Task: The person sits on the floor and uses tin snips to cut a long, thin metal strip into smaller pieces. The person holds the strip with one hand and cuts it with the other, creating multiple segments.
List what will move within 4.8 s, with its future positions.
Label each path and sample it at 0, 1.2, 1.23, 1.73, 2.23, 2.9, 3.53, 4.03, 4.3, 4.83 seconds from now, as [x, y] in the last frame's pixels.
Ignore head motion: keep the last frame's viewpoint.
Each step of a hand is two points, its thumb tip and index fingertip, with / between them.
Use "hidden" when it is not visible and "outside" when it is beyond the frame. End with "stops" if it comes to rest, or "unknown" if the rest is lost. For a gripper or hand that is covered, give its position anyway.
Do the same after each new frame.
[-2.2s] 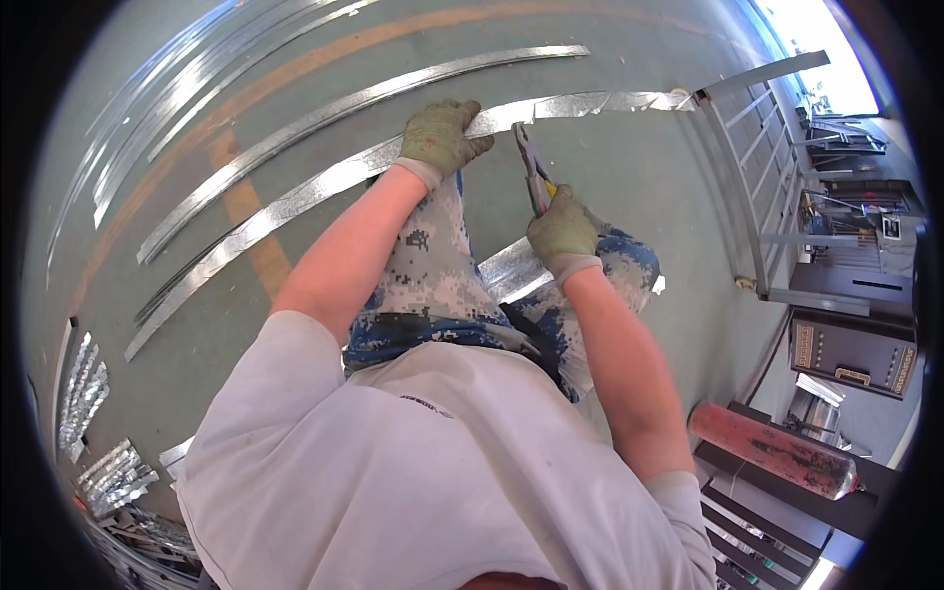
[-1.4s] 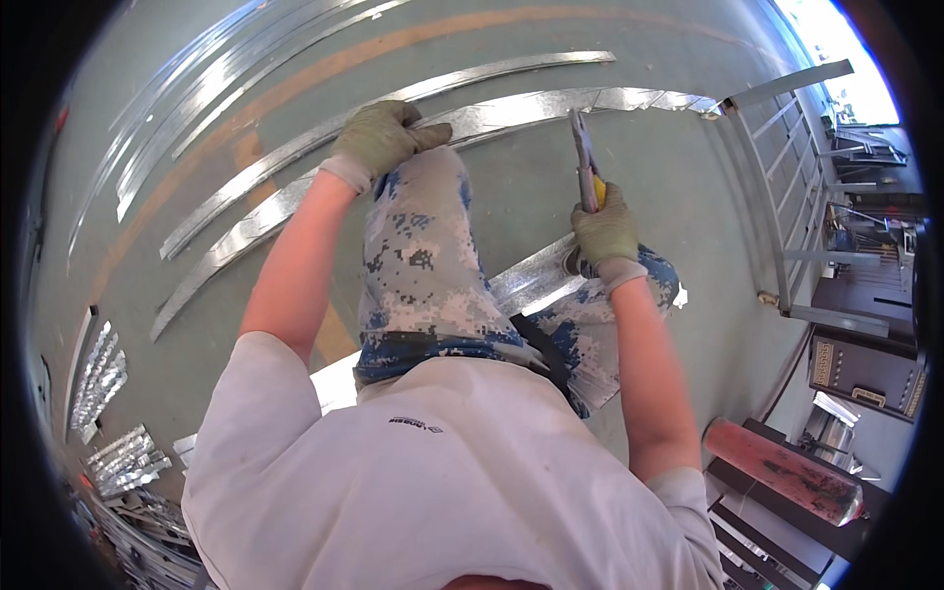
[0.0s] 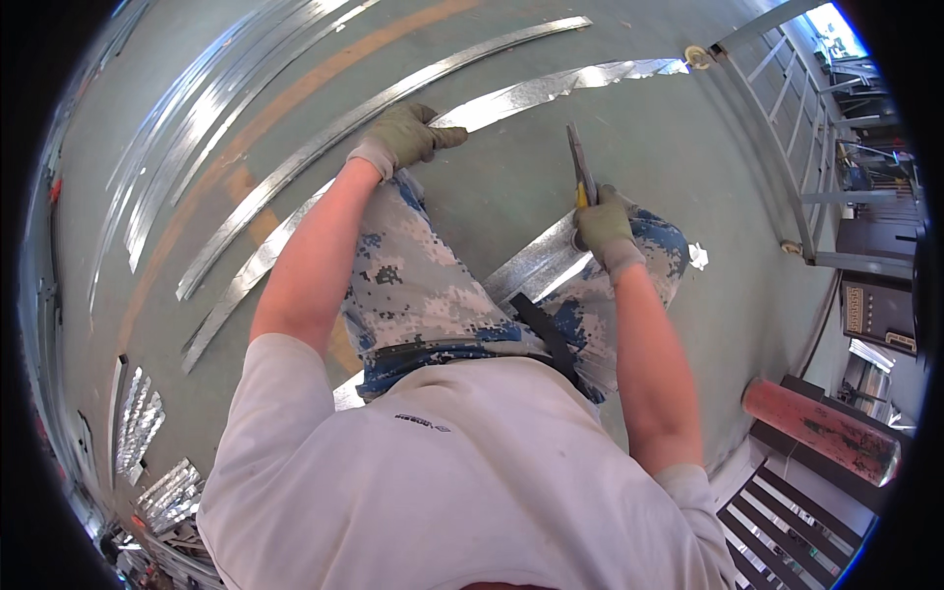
long notched shiny metal strip: [454, 118] [446, 126] [446, 127] [448, 126] [446, 126] [447, 129] [453, 126] [497, 122] [492, 121] [468, 124]
snips with yellow and red handles: [583, 174] [526, 173] [526, 174] [530, 174] [530, 174] [532, 178] [537, 164] [561, 162] [554, 160] [554, 204]
left hand: [467, 138]/[430, 127] [466, 144]/[421, 130] [466, 144]/[421, 130] [467, 142]/[433, 142] [466, 141]/[438, 143] [468, 143]/[441, 143] [474, 142]/[446, 139] [497, 140]/[467, 145] [489, 140]/[456, 136] [483, 141]/[454, 142]
right hand: [580, 212]/[584, 191] [528, 214]/[528, 190] [528, 213]/[528, 190] [527, 214]/[527, 192] [530, 212]/[528, 191] [525, 212]/[517, 186] [545, 208]/[555, 167] [576, 182]/[596, 159] [573, 187]/[590, 155] [553, 238]/[553, 216]

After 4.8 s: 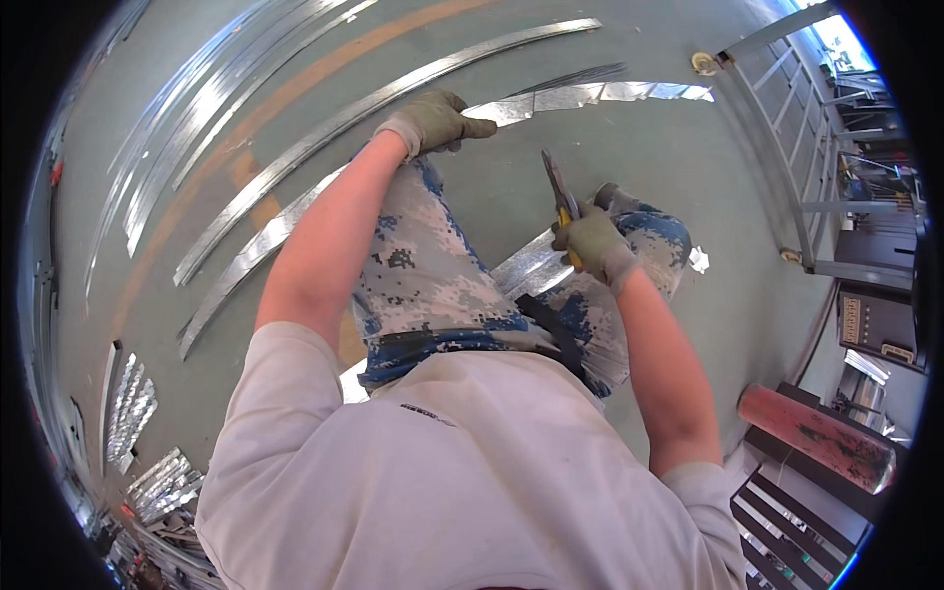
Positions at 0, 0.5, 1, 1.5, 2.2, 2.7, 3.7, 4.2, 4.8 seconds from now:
long notched shiny metal strip: [479, 114] [470, 119] [468, 118] [468, 121] [493, 111] [465, 114] [436, 113] [480, 122] [458, 130]
snips with yellow and red handles: [562, 198] [529, 185] [528, 180] [526, 179] [539, 155] [540, 150] [601, 110] [585, 157] [525, 195]
left hand: [495, 130]/[465, 131] [485, 140]/[461, 136] [488, 138]/[465, 134] [486, 140]/[465, 134] [497, 135]/[476, 128] [484, 126]/[461, 77] [462, 90]/[440, 97] [490, 133]/[467, 133] [470, 140]/[437, 131]
right hand: [560, 231]/[560, 209] [521, 226]/[520, 201] [522, 222]/[520, 202] [516, 213]/[511, 193] [544, 175]/[565, 176] [548, 186]/[567, 165] [599, 157]/[621, 123] [591, 196]/[603, 173] [521, 218]/[517, 213]

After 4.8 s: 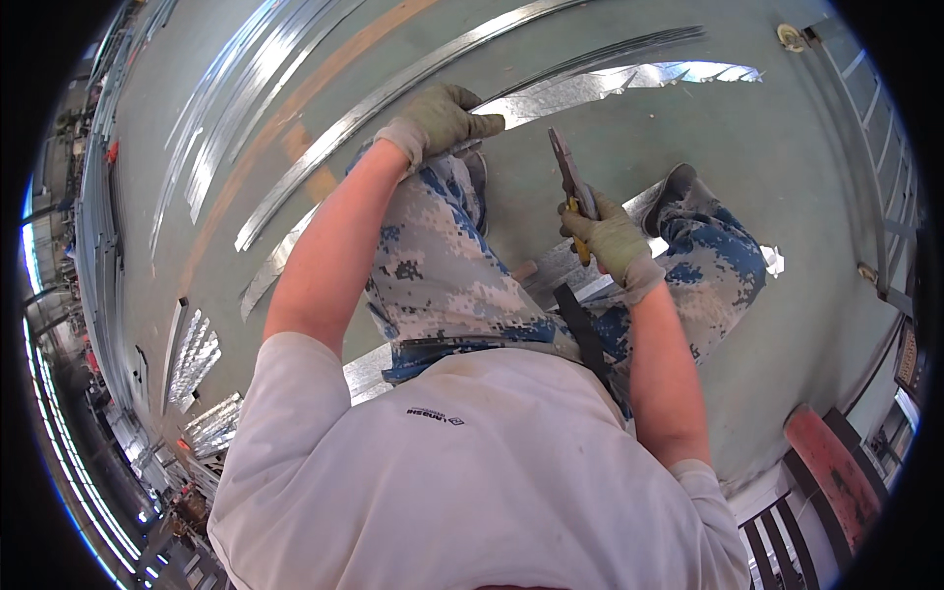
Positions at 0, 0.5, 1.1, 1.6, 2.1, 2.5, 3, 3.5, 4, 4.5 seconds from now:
long notched shiny metal strip: [493, 111] [502, 121] [503, 126] [507, 125] [512, 133] [525, 137] [543, 127] [538, 127] [519, 123] [521, 122]
snips with yellow and red handles: [572, 186] [572, 182] [573, 196] [573, 197] [567, 192] [572, 183] [589, 175] [596, 188] [573, 201] [579, 196]
left hand: [504, 124]/[473, 110] [510, 138]/[479, 117] [510, 142]/[483, 122] [512, 140]/[489, 129] [513, 147]/[492, 136] [519, 144]/[495, 148] [535, 135]/[512, 141] [534, 141]/[512, 135] [517, 136]/[489, 117] [523, 137]/[492, 118]
right hand: [564, 214]/[563, 205] [564, 208]/[564, 204] [560, 227]/[562, 210] [558, 223]/[557, 199] [554, 234]/[553, 215] [576, 213]/[596, 200] [591, 189]/[616, 186] [592, 220]/[605, 205] [564, 225]/[549, 210] [573, 214]/[550, 207]

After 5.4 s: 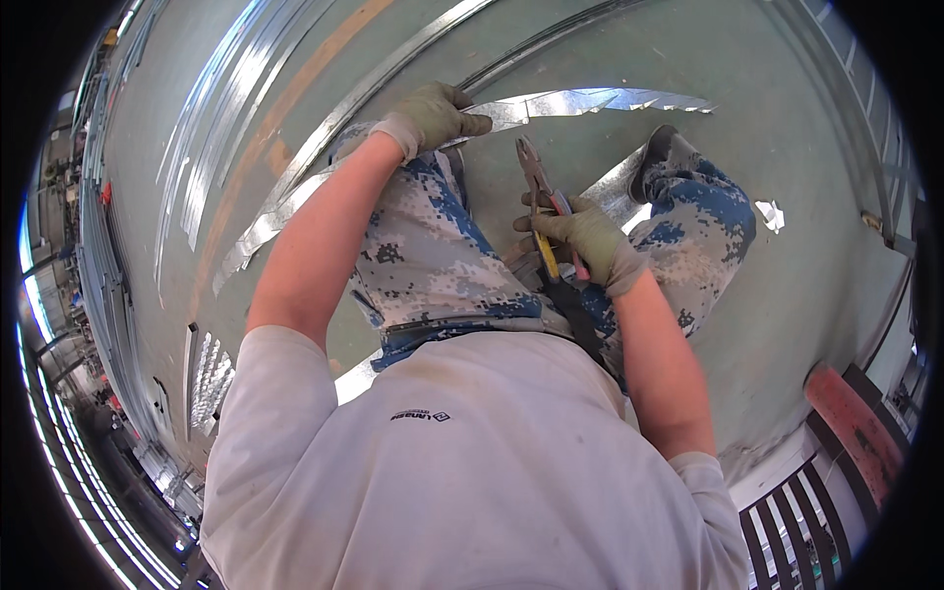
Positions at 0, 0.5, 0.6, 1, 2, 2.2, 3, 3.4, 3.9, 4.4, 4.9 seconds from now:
long notched shiny metal strip: [487, 112] [486, 103] [486, 102] [486, 103] [501, 110] [502, 105] [354, 157] [432, 118] [468, 115] [410, 143] [404, 145]
snips with yellow and red handles: [541, 195] [532, 175] [532, 175] [530, 173] [535, 155] [535, 148] [563, 123] [646, 95] [615, 114] [584, 154] [577, 144]
left hand: [490, 126]/[468, 113] [490, 120]/[467, 105] [491, 117]/[468, 105] [492, 120]/[463, 101] [501, 123]/[474, 129] [504, 121]/[478, 127] [323, 203]/[325, 151] [413, 154]/[423, 97] [470, 146]/[457, 93] [535, 105]/[509, 84] [537, 103]/[510, 80]
right hand: [534, 216]/[526, 203] [519, 204]/[520, 189] [519, 204]/[521, 190] [515, 202]/[518, 185] [543, 187]/[554, 176] [546, 180]/[556, 170] [569, 158]/[582, 145] [647, 125]/[656, 113] [619, 144]/[627, 135] [574, 168]/[577, 172] [566, 164]/[567, 156]

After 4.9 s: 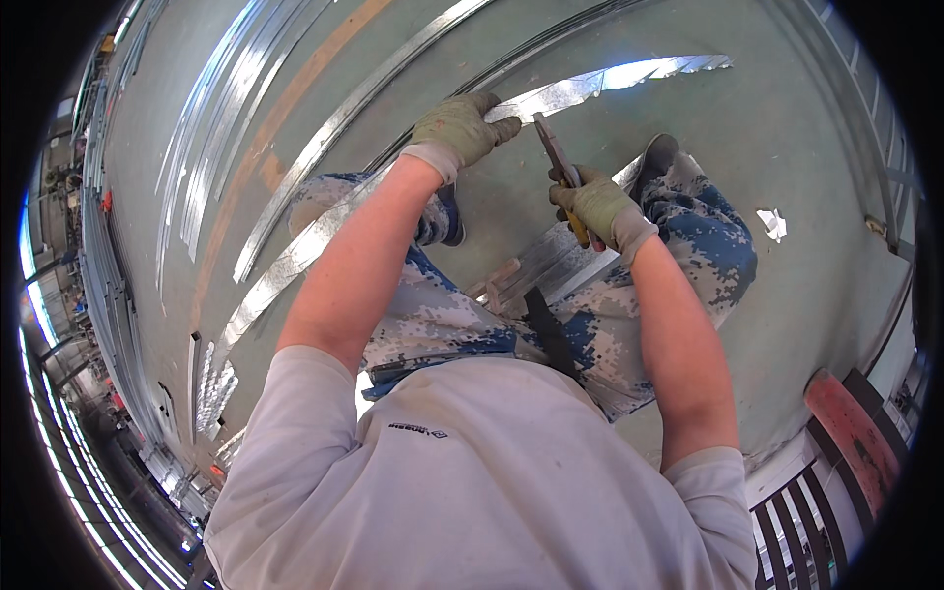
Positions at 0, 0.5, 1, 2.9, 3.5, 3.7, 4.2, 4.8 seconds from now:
long notched shiny metal strip: [381, 177] [380, 179] [375, 180] [418, 170] [411, 174] [411, 171] [405, 171] [404, 174]
snips with yellow and red handles: [562, 168] [561, 173] [563, 172] [580, 157] [580, 163] [581, 167] [577, 189] [560, 186]
left hand: [517, 127]/[490, 100] [517, 128]/[490, 102] [517, 122]/[491, 100] [586, 120]/[596, 141] [581, 119]/[596, 135] [576, 137]/[586, 145] [473, 119]/[494, 118] [475, 118]/[495, 117]
right hand: [549, 191]/[553, 180] [547, 195]/[548, 184] [548, 193]/[546, 184] [582, 203]/[609, 179] [586, 207]/[621, 176] [592, 202]/[626, 173] [575, 225]/[578, 206] [553, 227]/[552, 199]

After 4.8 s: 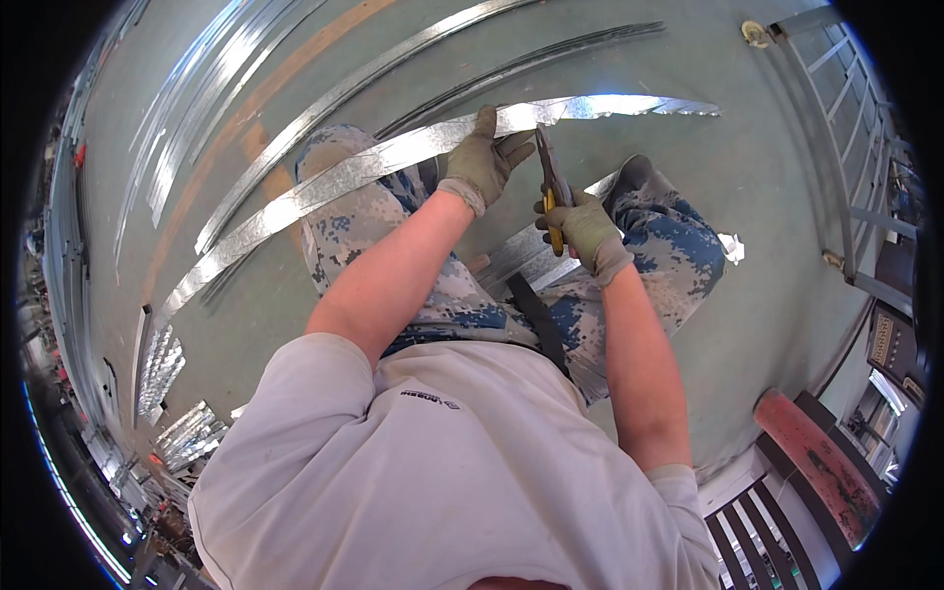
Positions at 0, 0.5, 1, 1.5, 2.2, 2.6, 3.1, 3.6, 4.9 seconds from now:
long notched shiny metal strip: [409, 149] [414, 147] [404, 152] [397, 152] [387, 155] [385, 157] stops
snips with yellow and red handles: [553, 183] [552, 179] [556, 171] [564, 162] [524, 198] [516, 196] [514, 194] [508, 195] [515, 163]
left hand: [488, 108]/[504, 111] [485, 108]/[498, 109] [497, 112]/[506, 114] [501, 107]/[514, 111] [463, 111]/[476, 114] [455, 112]/[469, 117] [456, 114]/[476, 123] [479, 125]/[492, 139] [546, 156]/[538, 173]
right hand: [543, 219]/[542, 195] [538, 214]/[533, 192] [555, 206]/[566, 186] [569, 180]/[590, 183] [517, 236]/[522, 220] [507, 232]/[510, 217] [504, 226]/[505, 207] [495, 234]/[494, 212] [505, 233]/[536, 202]

